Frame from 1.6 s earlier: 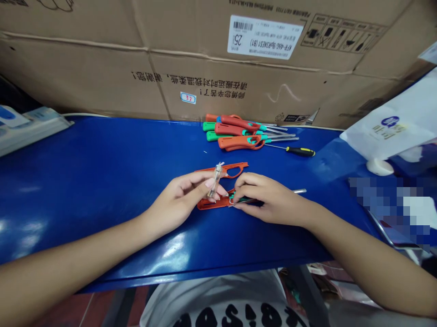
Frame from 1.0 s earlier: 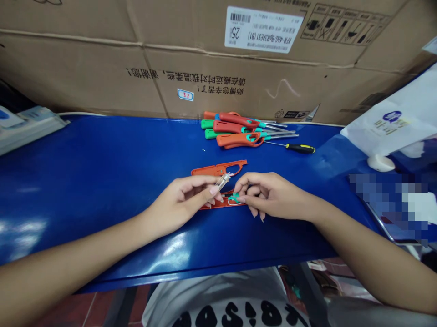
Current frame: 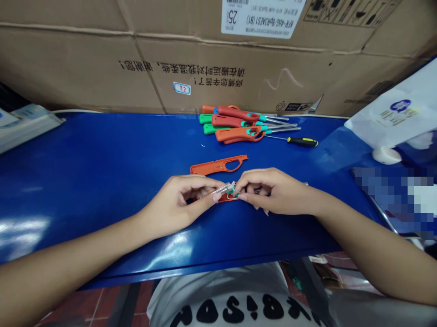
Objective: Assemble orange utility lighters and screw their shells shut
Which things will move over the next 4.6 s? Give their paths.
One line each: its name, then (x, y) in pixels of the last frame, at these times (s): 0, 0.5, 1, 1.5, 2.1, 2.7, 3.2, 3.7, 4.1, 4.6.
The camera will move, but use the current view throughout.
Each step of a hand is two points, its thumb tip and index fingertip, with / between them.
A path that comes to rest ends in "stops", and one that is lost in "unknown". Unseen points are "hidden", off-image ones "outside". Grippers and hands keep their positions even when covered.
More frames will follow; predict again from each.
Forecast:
left hand: (225, 197)/(230, 192) (223, 196)/(229, 193) (218, 187)/(229, 191) (218, 189)/(227, 197) (219, 193)/(231, 193) (220, 198)/(235, 198) (221, 197)/(233, 201) (226, 198)/(230, 189) stops
right hand: (239, 198)/(238, 198) (237, 193)/(237, 195) (238, 192)/(239, 197) (238, 193)/(240, 198) (237, 194)/(242, 200) (241, 197)/(242, 205) (240, 195)/(244, 202) (238, 185)/(240, 188) (236, 187)/(239, 189) (238, 186)/(240, 186)

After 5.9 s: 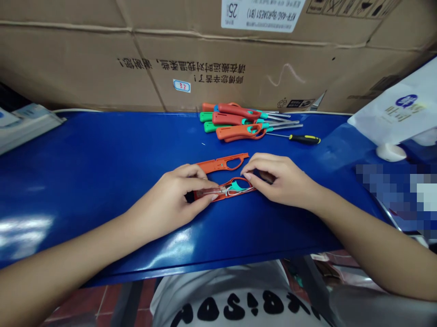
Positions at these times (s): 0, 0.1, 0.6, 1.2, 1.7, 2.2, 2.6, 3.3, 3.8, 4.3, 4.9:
left hand: (217, 195)/(224, 190) (217, 196)/(224, 190) (217, 199)/(221, 194) (212, 196)/(217, 195) (218, 200)/(227, 195) (220, 200)/(233, 197) (220, 204)/(235, 199) (220, 205)/(237, 200) (221, 201)/(232, 198) (222, 203)/(232, 202) (214, 196)/(220, 191)
right hand: (248, 176)/(244, 179) (250, 174)/(246, 175) (251, 172)/(247, 174) (247, 186)/(245, 184) (247, 192)/(246, 193) (246, 192)/(243, 197) (247, 193)/(242, 199) (246, 192)/(243, 197) (245, 194)/(242, 198) (245, 196)/(243, 198) (246, 191)/(245, 193)

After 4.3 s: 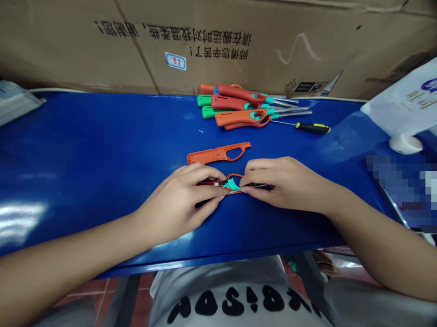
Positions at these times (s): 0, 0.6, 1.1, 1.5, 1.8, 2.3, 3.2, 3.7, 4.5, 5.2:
orange lighter shell cover: (218, 153) (218, 153) (218, 153) (218, 153) (218, 153) (219, 154) (223, 151) (223, 174) stops
left hand: (221, 196)/(231, 196) (212, 189)/(219, 184) (208, 185)/(216, 187) (214, 188)/(224, 180) (216, 192)/(231, 184) (218, 194)/(233, 183) (201, 164)/(208, 142) (207, 187)/(212, 171) (207, 188)/(211, 176) (207, 186)/(212, 176)
right hand: (246, 189)/(244, 191) (247, 183)/(246, 186) (247, 182)/(246, 186) (247, 184)/(246, 186) (247, 181)/(245, 184) (261, 153)/(245, 150) (254, 153)/(252, 154) (241, 185)/(233, 163) (238, 186)/(231, 170) (237, 187)/(228, 167)

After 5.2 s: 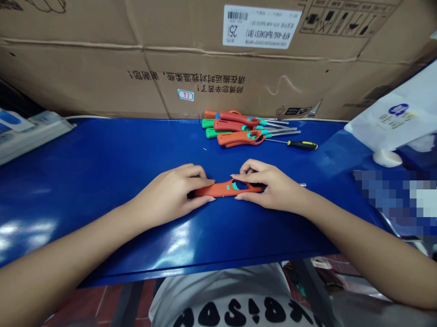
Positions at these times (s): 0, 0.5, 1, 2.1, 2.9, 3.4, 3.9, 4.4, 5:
orange lighter body with metal nozzle: (226, 192) (226, 192) (227, 194) (227, 191) (227, 184) (227, 188) (227, 196) (226, 192) (214, 168)
orange lighter shell cover: (223, 188) (223, 188) (225, 191) (225, 194) (224, 182) (224, 185) (225, 194) (223, 189) (211, 166)
left hand: (210, 197)/(214, 188) (213, 197)/(214, 186) (219, 200)/(219, 191) (220, 184)/(208, 202) (217, 191)/(220, 187) (218, 197)/(221, 183) (223, 208)/(222, 198) (217, 200)/(226, 189) (201, 178)/(208, 167)
right hand: (237, 198)/(229, 180) (237, 197)/(231, 181) (239, 199)/(232, 190) (241, 187)/(240, 190) (244, 184)/(242, 180) (245, 192)/(235, 179) (241, 199)/(235, 196) (243, 195)/(252, 196) (260, 165)/(257, 162)

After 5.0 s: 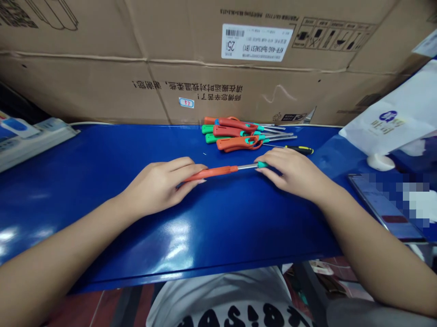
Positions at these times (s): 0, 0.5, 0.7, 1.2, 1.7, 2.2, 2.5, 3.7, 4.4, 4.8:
orange lighter body with metal nozzle: (213, 173) (219, 189) (215, 187) (217, 199) (221, 185) (226, 186) (224, 187) (230, 192) (241, 198) (241, 197)
orange lighter shell cover: (211, 171) (217, 188) (213, 187) (214, 199) (220, 184) (224, 186) (221, 187) (228, 193) (239, 198) (239, 197)
black and yellow screwdriver: (294, 149) (294, 149) (294, 149) (294, 149) (294, 149) (294, 149) (291, 149) (237, 156) (263, 157) (259, 161)
teal nozzle collar: (262, 164) (245, 186) (246, 185) (245, 194) (250, 181) (255, 178) (254, 180) hidden (269, 188) (266, 187)
tiny silver screw: (204, 153) (204, 153) (204, 153) (204, 153) (204, 153) (204, 153) (204, 153) (203, 154) (223, 189) (220, 192)
left hand: (201, 182)/(207, 171) (215, 198)/(221, 189) (219, 196)/(217, 197) (218, 208)/(221, 205) (220, 190)/(224, 184) (216, 196)/(215, 183) (208, 195)/(211, 183) (211, 203)/(220, 189) (229, 215)/(232, 191) (223, 200)/(223, 192)
right hand: (258, 170)/(256, 166) (243, 191)/(239, 184) (245, 190)/(240, 185) (244, 197)/(240, 197) (247, 186)/(244, 184) (258, 183)/(251, 181) (295, 155)/(288, 143) (234, 159)/(230, 158) (268, 136)/(267, 150) (265, 141)/(264, 154)

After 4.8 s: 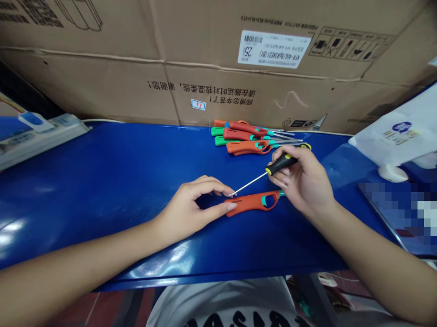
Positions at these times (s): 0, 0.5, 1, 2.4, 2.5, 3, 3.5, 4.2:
black and yellow screwdriver: (275, 166) (276, 166) (277, 171) (271, 183) (270, 182) (266, 189) (266, 188) (259, 189)
tiny silver screw: (232, 195) (231, 197) (232, 200) (229, 209) (229, 209) hidden hidden hidden
left hand: (235, 204)/(235, 196) (232, 201)/(233, 203) (233, 203)/(232, 203) (239, 222)/(242, 199) (236, 220)/(241, 194) (230, 218)/(241, 197) stops
right hand: (282, 146)/(280, 159) (284, 143)/(282, 159) (285, 148)/(284, 163) (268, 192)/(290, 156) (268, 189)/(290, 154) (261, 197)/(280, 163) (261, 200)/(279, 161) (258, 205)/(268, 158)

